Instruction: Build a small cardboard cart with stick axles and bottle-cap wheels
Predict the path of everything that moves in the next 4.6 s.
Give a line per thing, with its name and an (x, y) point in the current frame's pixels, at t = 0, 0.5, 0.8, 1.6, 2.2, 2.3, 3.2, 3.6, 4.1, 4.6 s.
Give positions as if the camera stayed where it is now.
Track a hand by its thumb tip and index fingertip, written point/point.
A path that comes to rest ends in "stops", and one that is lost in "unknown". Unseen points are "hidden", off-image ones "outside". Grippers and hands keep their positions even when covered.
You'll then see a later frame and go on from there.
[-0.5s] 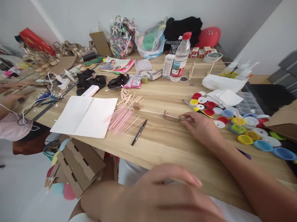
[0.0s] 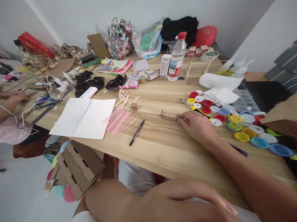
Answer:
white bottle cap: (216, 123) (216, 123) (216, 123) (216, 123) (216, 123) (216, 123) (216, 123) (216, 123) (215, 123) (193, 115)
right hand: (177, 118)/(175, 120) (178, 118)/(175, 120) (177, 119)/(174, 118) (179, 116)/(175, 120) (179, 118)/(171, 112) (171, 121)/(165, 117) (178, 118)/(174, 119) (177, 118)/(172, 119) (213, 123)/(210, 126) (193, 114)/(194, 120)

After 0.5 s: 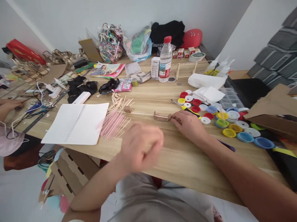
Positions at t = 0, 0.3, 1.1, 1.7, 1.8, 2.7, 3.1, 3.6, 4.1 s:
white bottle cap: (205, 120) (205, 120) (205, 120) (205, 120) (205, 120) (205, 120) (205, 120) (205, 121) (181, 115)
left hand: (154, 143)/(159, 143) (150, 120)/(154, 108) (152, 118)/(154, 118) (152, 118)/(152, 119) (152, 118)/(153, 119) (151, 117)/(153, 119) (151, 117)/(152, 118) (151, 118)/(153, 118) (149, 115)/(150, 117)
right hand: (171, 118)/(168, 121) (170, 120)/(167, 118) (171, 116)/(168, 121) (171, 118)/(164, 113) (164, 122)/(158, 118) (170, 118)/(167, 119) (169, 118)/(165, 119) (203, 122)/(201, 124) (181, 114)/(184, 119)

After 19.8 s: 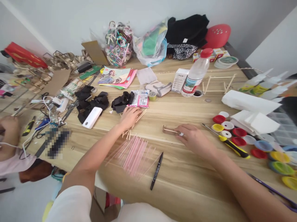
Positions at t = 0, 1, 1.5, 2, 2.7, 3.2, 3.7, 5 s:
white bottle cap: (181, 134) (182, 133) (185, 129) (183, 132) stops
bunch of thin pink sticks: (135, 154) (127, 141) (134, 128) (163, 107) (159, 110) stops
left hand: (137, 114)/(142, 112) (116, 145)/(121, 140) (126, 132)/(130, 129) (155, 111)/(159, 103) (163, 134)/(168, 127) (164, 134)/(170, 127) (160, 131)/(163, 131) (160, 129)/(163, 131)
right hand: (177, 133)/(172, 134) (180, 132)/(173, 134) (182, 129)/(176, 129) (182, 132)/(175, 132) (182, 137)/(175, 131) (186, 133)/(183, 137) (186, 134)/(183, 137) (184, 134)/(178, 133)

